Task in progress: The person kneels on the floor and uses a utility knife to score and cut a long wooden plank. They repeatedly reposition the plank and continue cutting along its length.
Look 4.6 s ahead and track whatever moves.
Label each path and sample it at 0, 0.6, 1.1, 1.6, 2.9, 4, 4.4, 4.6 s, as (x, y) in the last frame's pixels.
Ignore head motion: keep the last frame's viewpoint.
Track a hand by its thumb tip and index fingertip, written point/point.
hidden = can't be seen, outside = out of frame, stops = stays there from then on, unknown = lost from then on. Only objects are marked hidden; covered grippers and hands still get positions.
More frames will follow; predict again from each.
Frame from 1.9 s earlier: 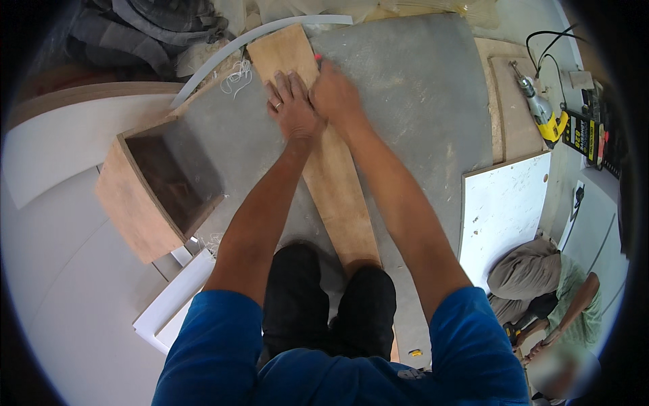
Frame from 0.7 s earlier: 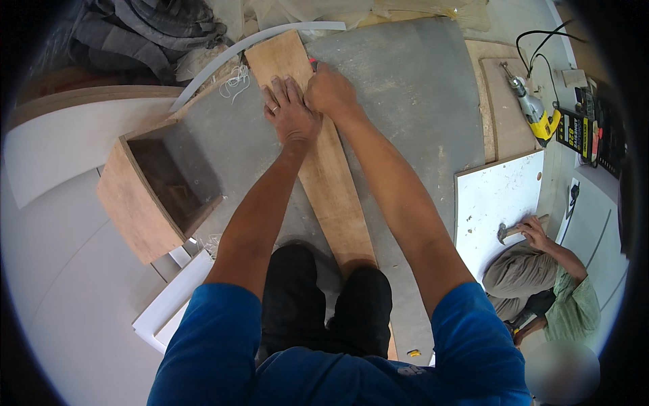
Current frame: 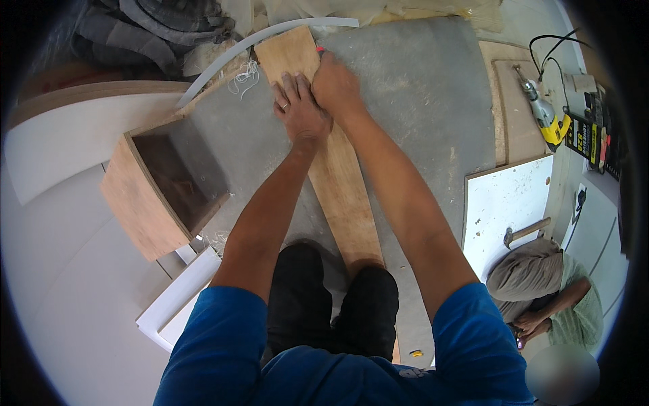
red and black utility knife: (321, 53) (351, 134) (361, 149) (324, 50) (361, 134) (359, 144) (331, 77) (346, 114)
right hand: (316, 73)/(329, 65) (351, 154)/(359, 133) (357, 162)/(364, 144) (321, 67)/(330, 61) (360, 148)/(367, 133) (356, 155)/(365, 141) (324, 94)/(338, 89) (341, 130)/(351, 125)

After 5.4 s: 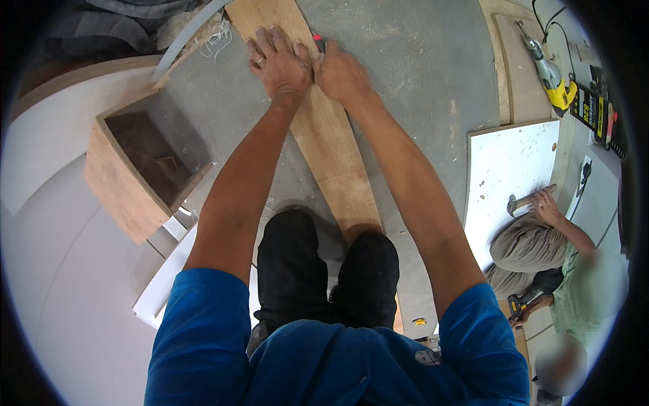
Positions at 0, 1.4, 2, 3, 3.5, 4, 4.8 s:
red and black utility knife: (320, 43) (492, 58) stops
left hand: (301, 44)/(273, 28) (296, 44)/(269, 28) (297, 42)/(270, 26) (326, 163)/(320, 118) (308, 156)/(301, 111) (331, 179)/(326, 131) (343, 194)/(379, 186)
right hand: (319, 62)/(332, 53) (433, 110)/(460, 113) (449, 140)/(462, 132) (442, 237)/(460, 229) (396, 250)/(432, 234) (383, 253)/(425, 242) (346, 320)/(352, 317)

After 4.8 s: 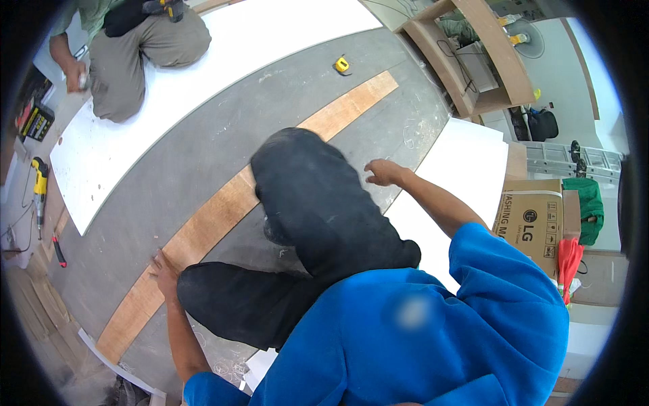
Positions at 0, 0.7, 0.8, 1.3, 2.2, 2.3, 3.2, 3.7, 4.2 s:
left hand: (178, 268)/(153, 248) (158, 272)/(146, 253) (163, 231)/(150, 214) (229, 119)/(209, 103) (252, 114)/(231, 95) (257, 107)/(232, 92) (238, 91)/(220, 92) (278, 74)/(260, 68) (281, 73)/(264, 69)
right hand: (363, 182)/(362, 171) (315, 157)/(301, 121) (315, 162)/(301, 125) (320, 171)/(307, 135) (314, 161)/(309, 143) (314, 156)/(310, 141) (327, 146)/(335, 114) stops

